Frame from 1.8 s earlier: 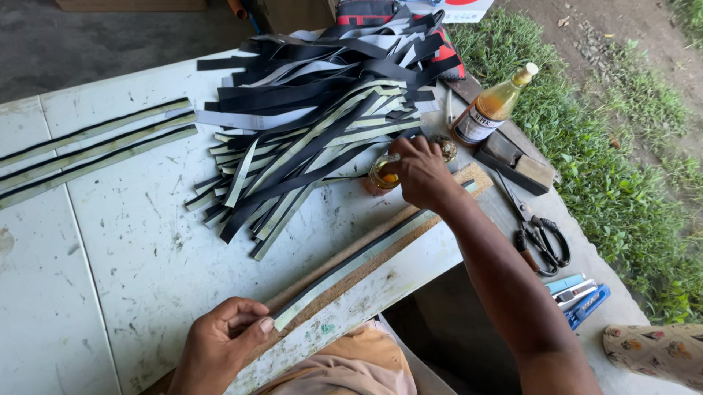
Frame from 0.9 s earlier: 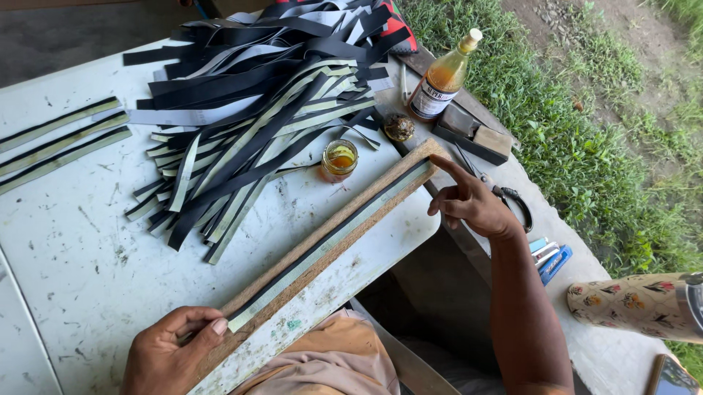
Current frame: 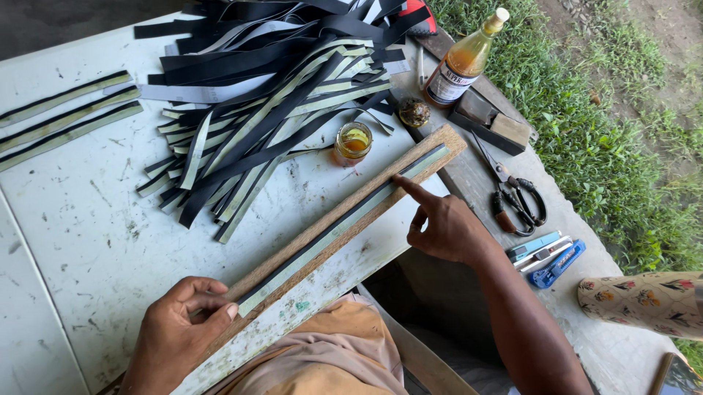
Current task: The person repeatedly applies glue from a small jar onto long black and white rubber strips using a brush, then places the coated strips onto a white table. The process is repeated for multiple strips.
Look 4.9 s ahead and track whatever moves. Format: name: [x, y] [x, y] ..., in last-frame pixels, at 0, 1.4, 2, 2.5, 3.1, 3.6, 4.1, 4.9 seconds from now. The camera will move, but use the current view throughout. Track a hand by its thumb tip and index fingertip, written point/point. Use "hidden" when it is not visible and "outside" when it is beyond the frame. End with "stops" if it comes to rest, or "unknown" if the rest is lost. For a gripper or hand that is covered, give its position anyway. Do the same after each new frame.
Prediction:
left hand: [236, 304]/[226, 291] [245, 297]/[235, 288] [240, 298]/[233, 283] [231, 304]/[224, 285] [234, 307]/[221, 287] [223, 303]/[213, 283] [221, 300]/[214, 282] [237, 310]/[230, 303]
right hand: [420, 233]/[396, 171] [407, 255]/[388, 177] [338, 313]/[313, 247] [380, 159]/[374, 142] [366, 304]/[356, 210] [329, 324]/[304, 246] [282, 355]/[245, 296] [345, 272]/[323, 229]

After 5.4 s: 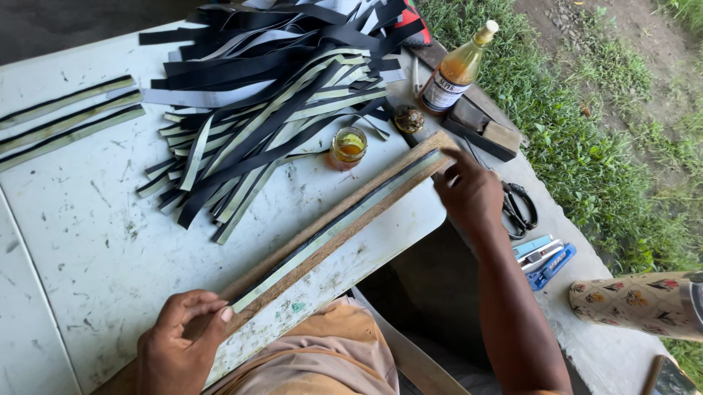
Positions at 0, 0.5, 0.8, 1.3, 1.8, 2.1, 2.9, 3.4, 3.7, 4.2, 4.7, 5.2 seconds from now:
black and pale green rubber strip: [338, 227] [350, 225] [310, 209] outside outside outside outside stops
black and pale green rubber strip: [213, 114] [213, 114] [213, 114] [213, 114] [213, 114] [213, 114] [213, 114] [168, 105] [270, 211] [325, 216] [330, 223] [329, 223]
left hand: [226, 311]/[212, 298] [236, 307]/[219, 290] [109, 299]/[96, 292] outside outside outside outside [137, 114]/[137, 78] [203, 235]/[212, 216] [238, 278]/[236, 268] [250, 284]/[244, 279] [246, 289]/[239, 287]
right hand: [438, 178]/[439, 149] [446, 168]/[447, 133] [432, 150]/[445, 111] [174, 50]/[172, 8] [147, 61]/[145, 41] [152, 63]/[146, 48] [226, 120]/[178, 78] [174, 113]/outside [373, 200]/[338, 153] [414, 150]/[410, 118] [384, 144]/[351, 141] [387, 141]/[348, 133]

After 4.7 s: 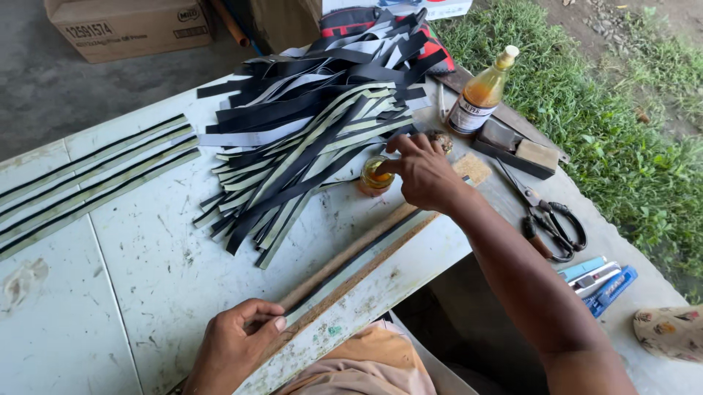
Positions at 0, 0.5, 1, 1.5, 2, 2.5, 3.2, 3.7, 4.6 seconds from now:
black and pale green rubber strip: [362, 255] [361, 255] [369, 252] [375, 260] [367, 264] [364, 266] [363, 261] [361, 267] [374, 244]
left hand: [284, 319]/[279, 313] [280, 324]/[274, 321] [275, 327]/[273, 323] [277, 333]/[274, 330] [268, 338]/[265, 335] [265, 343]/[261, 340] [266, 336]/[264, 325] [267, 340]/[266, 337] [281, 322]/[278, 320]
right hand: [412, 175]/[379, 174] [414, 172]/[375, 167] [481, 230]/[471, 160] [474, 236]/[476, 175] [465, 244]/[463, 182] [455, 252]/[456, 188] [386, 256]/[376, 227] [400, 190]/[392, 177] [484, 157]/[473, 111]

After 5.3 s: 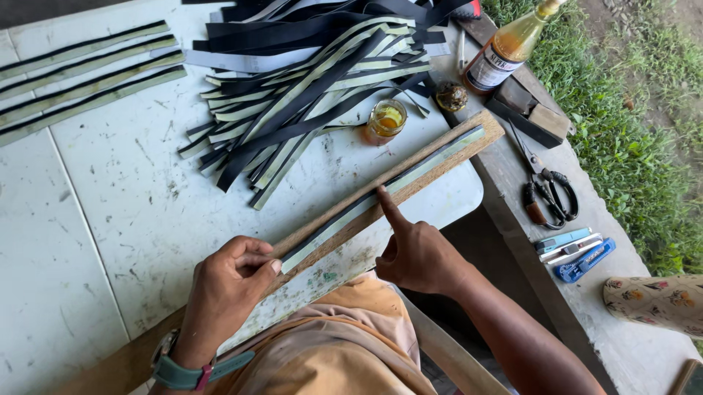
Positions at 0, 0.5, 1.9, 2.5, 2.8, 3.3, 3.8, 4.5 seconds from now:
left hand: [276, 264]/[268, 250] [268, 263]/[270, 255] [273, 269]/[269, 255] [286, 277]/[279, 254] [264, 270]/[267, 254] [258, 268]/[261, 257] [273, 269]/[262, 251] [269, 268]/[267, 259]
right hand: [381, 263]/[384, 182] [428, 152]/[407, 123] [439, 249]/[419, 175] [394, 264]/[373, 189] [367, 279]/[340, 213] [315, 308]/[288, 248] [330, 290]/[305, 236] [359, 255]/[343, 209]

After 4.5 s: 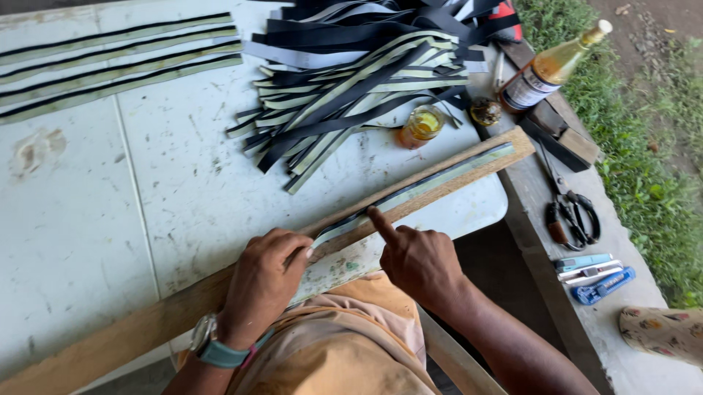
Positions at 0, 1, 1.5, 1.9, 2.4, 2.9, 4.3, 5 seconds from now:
black and pale green rubber strip: [409, 192] [392, 198] [340, 168] [111, 25] [88, 25] [82, 27] [75, 15] [85, 10]
left hand: [308, 250]/[307, 241] [283, 248]/[273, 223] [172, 208]/[152, 178] outside outside outside outside outside
right hand: [390, 247]/[379, 203] [508, 159]/[520, 116] [480, 136]/[494, 85] [294, 13]/outside [234, 17]/outside [239, 20]/outside [236, 37]/outside [240, 34]/outside

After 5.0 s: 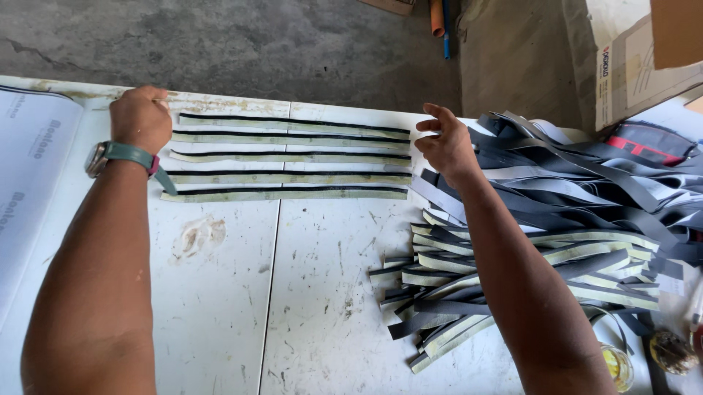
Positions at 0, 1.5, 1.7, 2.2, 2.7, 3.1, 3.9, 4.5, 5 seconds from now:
black-backed rubber strip: [560, 357] [560, 357] [560, 357] [560, 357] [560, 357] [560, 357] [560, 357] [519, 270] [542, 293]
left hand: [162, 103]/[161, 95] outside outside outside/[653, 307] outside/[670, 309] outside/[642, 337] outside [476, 278]/[475, 268] [485, 283]/[479, 278]
right hand: [418, 142]/[427, 105] outside outside outside outside outside outside outside outside

